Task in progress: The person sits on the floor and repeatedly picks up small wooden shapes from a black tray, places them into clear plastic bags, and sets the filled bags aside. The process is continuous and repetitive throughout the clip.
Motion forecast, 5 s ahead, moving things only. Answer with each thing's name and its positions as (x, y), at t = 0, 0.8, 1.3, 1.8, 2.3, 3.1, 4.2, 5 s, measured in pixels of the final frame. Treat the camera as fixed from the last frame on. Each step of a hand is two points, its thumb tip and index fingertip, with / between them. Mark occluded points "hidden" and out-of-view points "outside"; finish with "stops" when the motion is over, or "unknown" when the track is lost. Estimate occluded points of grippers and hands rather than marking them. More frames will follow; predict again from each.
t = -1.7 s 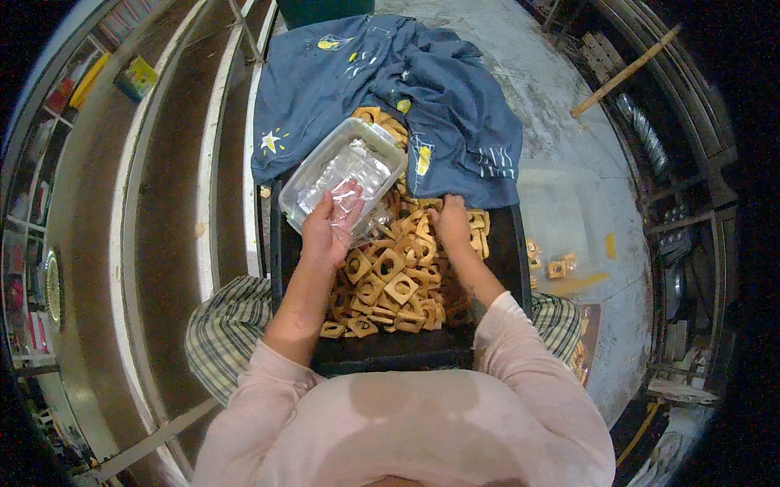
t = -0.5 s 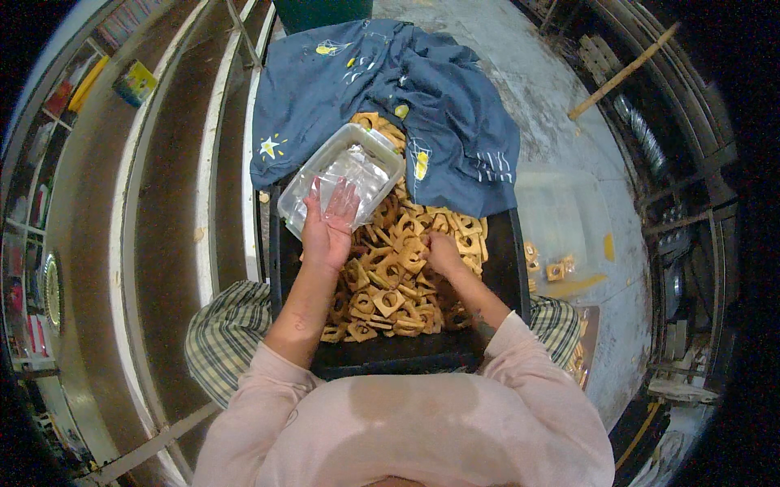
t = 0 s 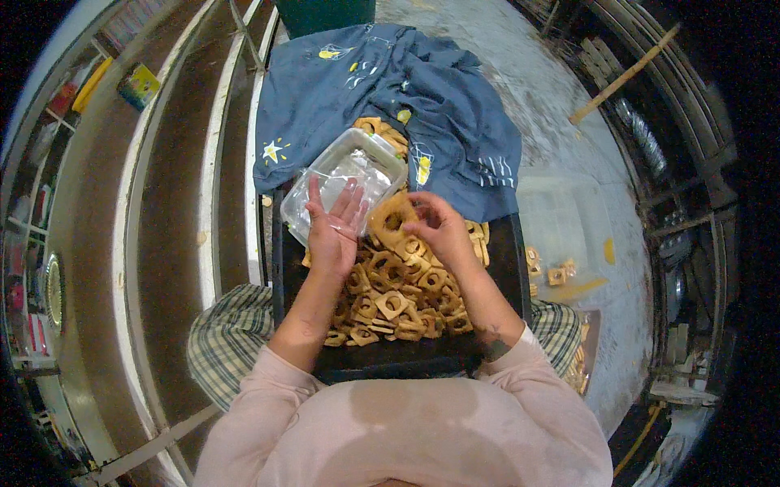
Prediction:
small clear plastic bag: (341, 207) (374, 222) (384, 214) (349, 211) (360, 214) (356, 209) (377, 219) (375, 218)
pair of tan square rings: (394, 220) (373, 220) (372, 211) (344, 209) (349, 212) (344, 212) (363, 224) (362, 224)
tan square ring: hidden hidden hidden hidden (409, 234) (413, 198) (371, 212) (366, 210)
left hand: (306, 202)/(314, 177) (366, 212)/(359, 198) (323, 205)/(381, 196) (312, 202)/(319, 187) (352, 221)/(318, 185) (301, 203)/(343, 191) (338, 204)/(349, 188) (343, 205)/(360, 199)
right hand: (404, 228)/(408, 198) (396, 228)/(391, 201) (403, 220)/(396, 206) (434, 276)/(432, 268) (425, 217)/(409, 227) (426, 214)/(422, 197) (400, 223)/(401, 213) (394, 216)/(388, 204)

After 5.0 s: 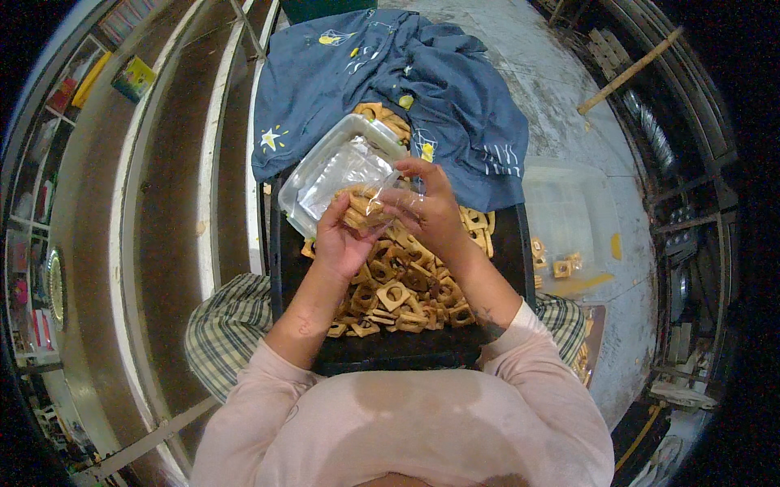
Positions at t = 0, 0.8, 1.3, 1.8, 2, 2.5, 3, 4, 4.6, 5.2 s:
small clear plastic bag: (374, 207) (353, 199) (359, 204) (372, 206) (375, 209) (382, 212) (379, 216) (271, 192) (278, 188) (288, 190)
pair of tan square rings: (361, 213) (343, 207) (352, 211) (358, 214) hidden hidden hidden hidden hidden hidden
tan square ring: (366, 198) (342, 188) (351, 192) (360, 195) hidden hidden hidden hidden hidden hidden
tan square ring: hidden (430, 188) (405, 203) (394, 210) (381, 214) (371, 212) (374, 215) (275, 192) (280, 190) (290, 192)
left hand: (341, 193)/(359, 187) (313, 187)/(333, 181) (322, 190)/(341, 187) (333, 193)/(350, 190) (341, 194)/(355, 192) (345, 195)/(357, 187) (351, 200)/(362, 190) (265, 177)/(274, 174) (248, 181)/(270, 173) (260, 181)/(282, 175)
right hand: (394, 205)/(388, 193) (443, 203)/(440, 179) (418, 205)/(420, 185) (414, 218)/(411, 199) (410, 222)/(400, 205) (402, 232)/(412, 214) (379, 241)/(391, 184) (333, 186)/(326, 164) (375, 153)/(372, 151) (354, 179)/(354, 170)

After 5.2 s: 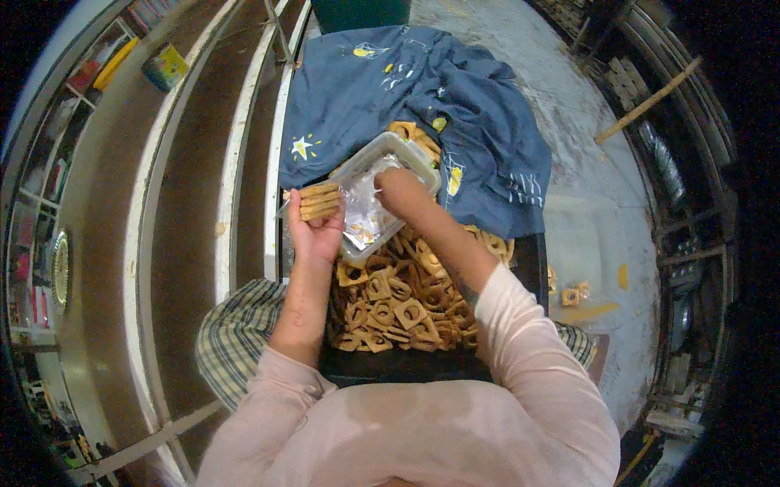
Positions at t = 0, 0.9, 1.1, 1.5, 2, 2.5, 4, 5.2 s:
small clear plastic bag: (318, 201) (317, 198) (317, 198) (319, 198) (314, 198) (321, 198) (335, 201) (343, 206)
tan square ring: (319, 203) (317, 200) (318, 200) (320, 201) (316, 200) (322, 200) (335, 204) (342, 208)
stack of clear plastic bags: (369, 195) (389, 183) (389, 183) (368, 196) (385, 183) (372, 197) (385, 188) (383, 186)
right hand: (382, 196)/(382, 187) (359, 198)/(361, 194) (346, 209)/(349, 206) (381, 183)/(382, 181) (344, 214)/(345, 214) (373, 183)/(376, 180) (408, 168)/(409, 161) (396, 176)/(400, 170)

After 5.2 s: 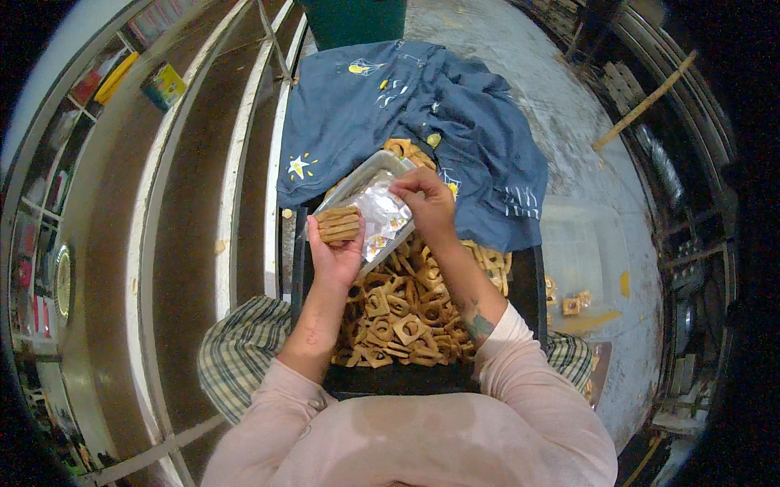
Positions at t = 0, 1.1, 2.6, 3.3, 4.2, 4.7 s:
small clear plastic bag: (340, 224) (370, 229) (553, 271) stops
tan square ring: (339, 226) (365, 231) hidden hidden hidden hidden
small clear plastic bag: hidden hidden (415, 275) (406, 281) (403, 285) (421, 262)
left hand: (307, 215)/(336, 207) (340, 218)/(374, 212) (395, 261)/(404, 261) (412, 259)/(412, 256) (410, 258)/(425, 265) (424, 265)/(432, 258)
right hand: (391, 194)/(395, 188) (405, 234)/(386, 219) (431, 280)/(426, 275) (417, 256)/(421, 257) (436, 282)/(387, 278) (411, 286)/(405, 243)

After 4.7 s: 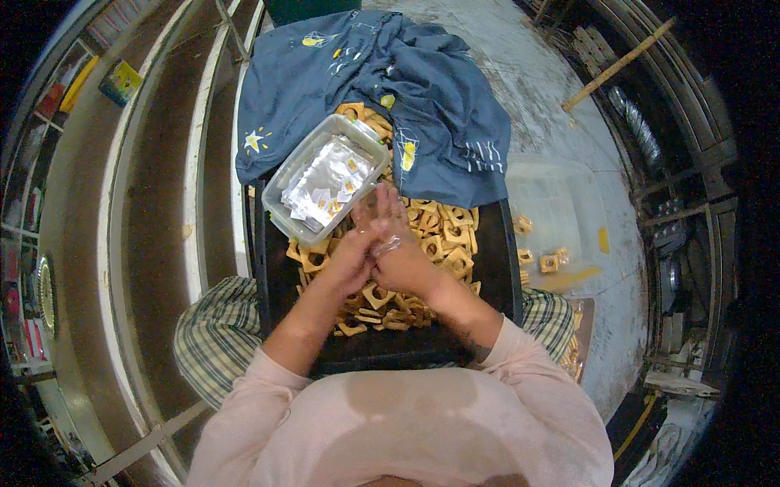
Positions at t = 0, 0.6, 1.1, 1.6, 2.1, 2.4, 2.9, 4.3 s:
small clear plastic bag: (379, 222) (367, 226) (356, 214) (348, 213) (333, 203) (333, 202) (327, 204) (355, 214)
pair of tan square rings: hidden hidden (414, 251) (395, 235) (395, 232) (388, 197) (366, 213) (352, 215)
left hand: (383, 224)/(392, 218) (343, 204)/(357, 190) (332, 197)/(347, 180) (324, 194)/(338, 178) (296, 188)/(311, 168) (294, 191)/(308, 167) (339, 194)/(324, 176) (358, 210)/(358, 196)
right hand: (372, 247)/(359, 203) (436, 244)/(429, 233) (416, 244)/(412, 232) (399, 233)/(406, 224) (401, 228)/(404, 218) (400, 201)/(397, 188) (378, 209)/(375, 191) (381, 217)/(379, 198)

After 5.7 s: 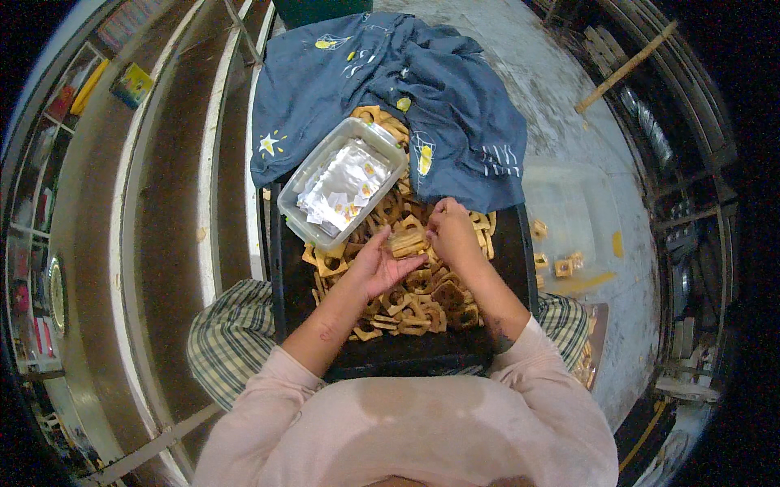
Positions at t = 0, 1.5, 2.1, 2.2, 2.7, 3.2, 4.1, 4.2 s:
small clear plastic bag: (408, 240) (363, 212) (351, 205) (353, 206) (374, 214) (363, 206) stops
pair of tan square rings: (407, 242) (351, 209) (338, 204) (342, 205) (360, 217) (349, 215) (352, 216) (356, 218)
tan square ring: hidden (417, 235) (425, 187) (417, 190) (368, 209) (346, 195) stops
left hand: (389, 226)/(416, 234) (354, 208)/(325, 184) (313, 195)/(331, 187) (317, 194)/(339, 186) (348, 202)/(364, 192) (326, 194)/(343, 189) (324, 196)/(339, 192) (329, 198)/(345, 195)
right hand: (428, 232)/(432, 226) (426, 220)/(408, 217) (432, 206)/(437, 190) (426, 208)/(433, 192) (395, 224)/(392, 206) (412, 200)/(422, 191) (437, 199)/(437, 181) (429, 205)/(427, 190)

